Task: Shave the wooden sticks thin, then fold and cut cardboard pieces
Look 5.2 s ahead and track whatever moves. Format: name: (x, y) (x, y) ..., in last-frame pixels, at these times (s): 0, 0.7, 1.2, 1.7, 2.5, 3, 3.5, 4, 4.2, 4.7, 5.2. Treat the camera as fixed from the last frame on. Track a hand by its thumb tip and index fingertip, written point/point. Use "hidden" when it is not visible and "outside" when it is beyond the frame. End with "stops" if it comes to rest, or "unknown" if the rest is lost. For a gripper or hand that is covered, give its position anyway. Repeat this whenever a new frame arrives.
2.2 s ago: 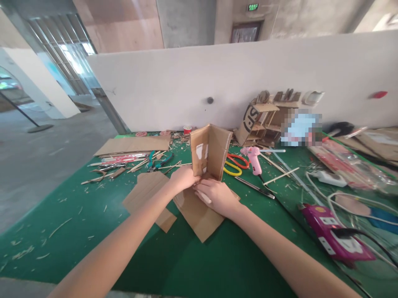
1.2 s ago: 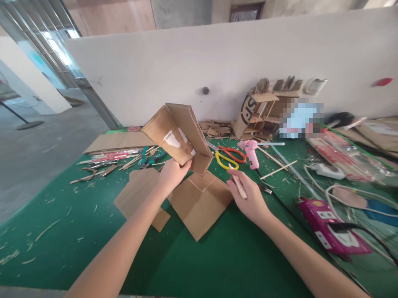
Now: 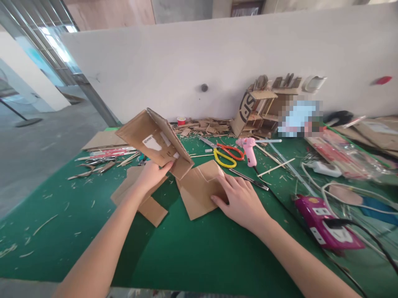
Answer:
folded cardboard corner structure: (155, 142) (186, 140) (182, 141) (193, 144) (195, 145) stops
white marker pen: (221, 172) (220, 172) (219, 170) (208, 194) (200, 195) (200, 194) (201, 194) (215, 185) (214, 179) (204, 184) (210, 181)
left hand: (173, 161)/(173, 157) (186, 158)/(186, 161) (186, 160)/(186, 159) (191, 164)/(192, 161) (193, 168)/(194, 160) (194, 168)/(194, 161) (197, 171)/(197, 161) stops
right hand: (215, 195)/(216, 178) (215, 195)/(215, 178) (216, 196)/(213, 176) (209, 217)/(200, 186) (202, 216)/(193, 187) (202, 215)/(193, 186) (201, 216)/(193, 186) (206, 181)/(204, 183) (207, 173)/(209, 180) (197, 181)/(200, 186) (204, 178)/(206, 184)

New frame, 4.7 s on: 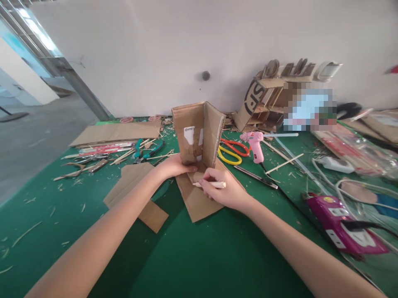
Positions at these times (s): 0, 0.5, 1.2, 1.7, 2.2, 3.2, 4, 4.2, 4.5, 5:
white marker pen: (210, 185) (216, 180) (225, 176) (209, 192) (205, 190) (191, 171) (190, 165) (191, 167) (197, 175) (203, 181)
left hand: (199, 170)/(201, 157) (198, 170)/(201, 157) (198, 170)/(200, 156) (199, 170)/(201, 157) (197, 168)/(198, 158) (187, 146)/(179, 151) (187, 145)/(179, 150) (186, 145)/(178, 150) (187, 145)/(179, 150) (187, 145)/(182, 150)
right hand: (201, 181)/(204, 187) (208, 178)/(211, 184) (218, 171)/(221, 178) (199, 195)/(197, 186) (196, 193)/(198, 184) (185, 167)/(185, 175) (185, 166)/(187, 173) (186, 168)/(188, 176) (192, 174)/(193, 185) (196, 179)/(198, 192)

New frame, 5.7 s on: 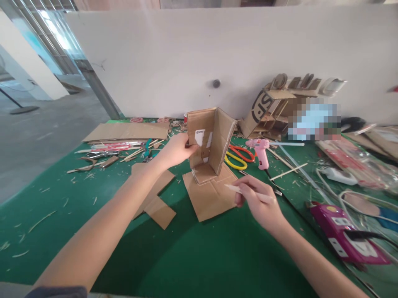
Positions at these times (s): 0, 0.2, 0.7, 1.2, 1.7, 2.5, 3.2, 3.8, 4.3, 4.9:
folded cardboard corner structure: (210, 143) (205, 135) (185, 118) (192, 116) (202, 116) stops
white marker pen: (249, 193) (248, 194) (248, 179) (248, 163) (247, 167) (239, 178) (240, 179) (234, 173) (176, 151) (180, 151)
small marker cap: hidden hidden hidden hidden hidden (210, 161) (213, 161) (222, 166) hidden hidden
left hand: (198, 147)/(193, 151) (195, 140)/(193, 142) (176, 128)/(174, 128) (185, 130)/(181, 126) (200, 155)/(203, 152) (215, 158)/(211, 157) (217, 159)/(213, 160) (222, 163)/(218, 162) (168, 150)/(163, 143) (211, 200)/(199, 168)
right hand: (239, 184)/(233, 191) (238, 186)/(237, 190) (240, 180)/(237, 172) (246, 170)/(244, 163) (244, 172)/(241, 165) (236, 181)/(232, 176) (236, 181)/(232, 180) (233, 179)/(229, 174) (242, 173)/(238, 163) (244, 164)/(240, 155)

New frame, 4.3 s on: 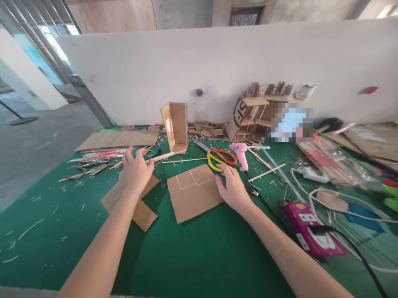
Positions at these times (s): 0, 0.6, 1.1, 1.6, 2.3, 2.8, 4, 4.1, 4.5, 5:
square cardboard sheet with traced outlines: (195, 193) (199, 196) (183, 170) (178, 170) (194, 168) (169, 141) (174, 138) stops
scissors with yellow and red handles: (215, 156) (215, 156) (212, 152) (220, 149) (227, 164) (224, 166) (220, 175) stops
left hand: (153, 157)/(148, 150) (189, 202)/(183, 173) (168, 159)/(165, 144) (164, 154)/(162, 144) (171, 153)/(166, 146) (171, 155)/(168, 148) (174, 157)/(172, 150) stops
right hand: (219, 176)/(216, 166) (223, 167)/(221, 158) (212, 159)/(216, 154) (211, 151)/(218, 158) (212, 173)/(215, 175) (217, 172)/(220, 177) (215, 185)/(228, 187) stops

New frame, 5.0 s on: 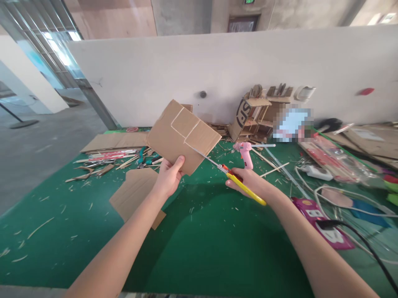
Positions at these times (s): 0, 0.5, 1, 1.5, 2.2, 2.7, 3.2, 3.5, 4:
left hand: (185, 156)/(182, 149) (186, 157)/(183, 149) (186, 158)/(185, 151) (187, 159)/(185, 152) (188, 160)/(187, 151) (189, 161)/(188, 152) (191, 163)/(190, 152) stops

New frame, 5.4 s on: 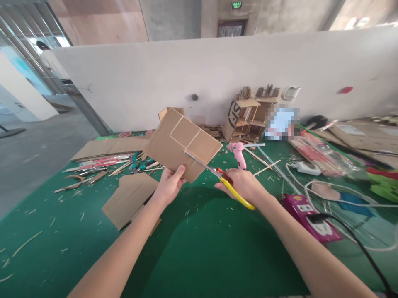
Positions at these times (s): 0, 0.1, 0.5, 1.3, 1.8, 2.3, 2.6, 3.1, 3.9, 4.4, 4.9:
square cardboard sheet with traced outlines: (183, 145) (184, 145) (183, 144) (178, 146) (177, 147) (172, 146) (171, 147) (140, 135) (169, 133) (187, 133) (174, 109)
scissors with yellow and red handles: (221, 175) (221, 175) (220, 175) (215, 178) (215, 177) (208, 177) (208, 176) (218, 170) (229, 165) (236, 161) (229, 161)
left hand: (186, 165)/(186, 157) (185, 165)/(186, 157) (185, 165)/(185, 157) (165, 156)/(167, 150) (164, 155)/(167, 149) (157, 153)/(162, 148) (156, 152)/(160, 148) (131, 139)/(127, 134) (181, 164)/(168, 158) (190, 155)/(183, 154) (180, 134)/(174, 134)
right hand: (214, 184)/(229, 186) (214, 184)/(229, 186) (214, 185)/(229, 187) (210, 188)/(226, 188) (210, 188)/(226, 188) (204, 190)/(221, 188) (204, 190)/(220, 189) (214, 180)/(225, 187) unknown

